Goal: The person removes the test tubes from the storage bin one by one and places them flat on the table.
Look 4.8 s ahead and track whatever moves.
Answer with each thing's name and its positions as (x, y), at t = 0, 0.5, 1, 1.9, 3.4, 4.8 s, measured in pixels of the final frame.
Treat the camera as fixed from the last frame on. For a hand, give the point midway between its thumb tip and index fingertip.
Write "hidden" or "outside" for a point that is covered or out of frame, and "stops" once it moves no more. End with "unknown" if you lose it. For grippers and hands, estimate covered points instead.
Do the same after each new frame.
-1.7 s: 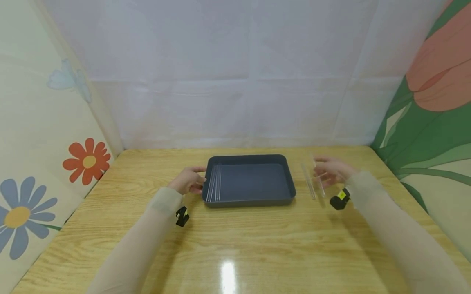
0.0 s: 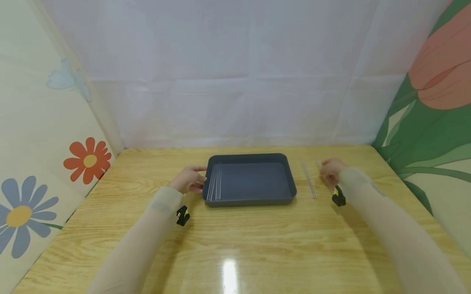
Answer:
right hand: (315, 170) (314, 171) (313, 171) (316, 170) (310, 163) (285, 157)

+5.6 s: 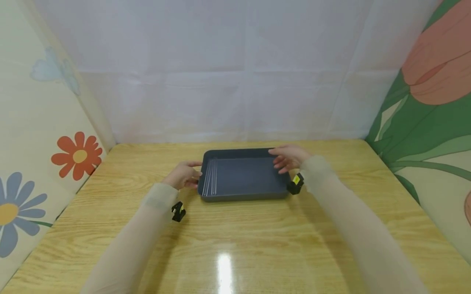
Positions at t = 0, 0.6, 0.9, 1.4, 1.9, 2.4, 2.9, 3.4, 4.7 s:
right hand: (264, 152) (251, 155) (248, 154) (237, 156) (229, 158) (220, 159) (212, 162) (208, 170) (210, 171)

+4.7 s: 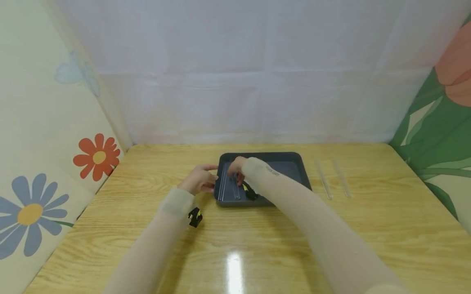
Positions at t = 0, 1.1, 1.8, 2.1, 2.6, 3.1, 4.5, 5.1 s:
clear glass test tube: (234, 181) (255, 171) (267, 168) (271, 169) (280, 167) (290, 166) (306, 164) (318, 166)
right hand: (225, 174) (243, 159) (253, 157) (256, 158) (266, 157) (275, 153) (294, 154) (304, 155)

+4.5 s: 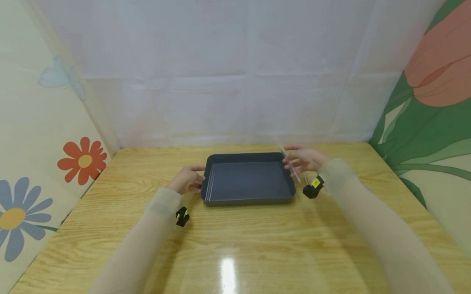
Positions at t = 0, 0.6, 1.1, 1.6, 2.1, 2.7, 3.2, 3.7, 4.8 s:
clear glass test tube: (289, 163) (300, 164) (307, 165) (317, 168) (327, 169) (336, 171) (342, 174) (345, 178) (344, 178)
right hand: (278, 154) (287, 155) (295, 155) (304, 156) (315, 157) (324, 159) (330, 161) (333, 165) (332, 166)

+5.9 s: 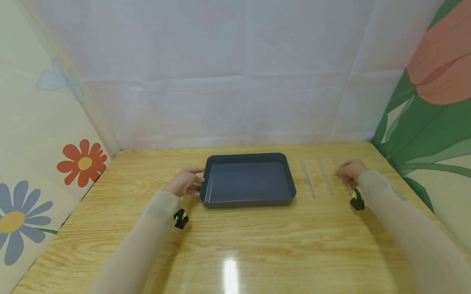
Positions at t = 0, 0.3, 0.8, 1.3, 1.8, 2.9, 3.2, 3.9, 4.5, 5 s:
right hand: (330, 173) (329, 174) (331, 171) (330, 172) (337, 167) (320, 157) (315, 157) (302, 158) (291, 159) (284, 159)

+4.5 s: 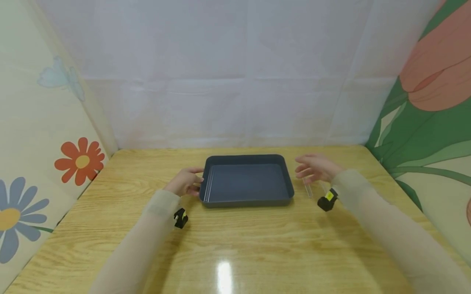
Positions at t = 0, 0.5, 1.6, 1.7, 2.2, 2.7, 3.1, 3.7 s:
right hand: (289, 160) (283, 160) (263, 161) (261, 161) (247, 159) (235, 159) (225, 162) (217, 166)

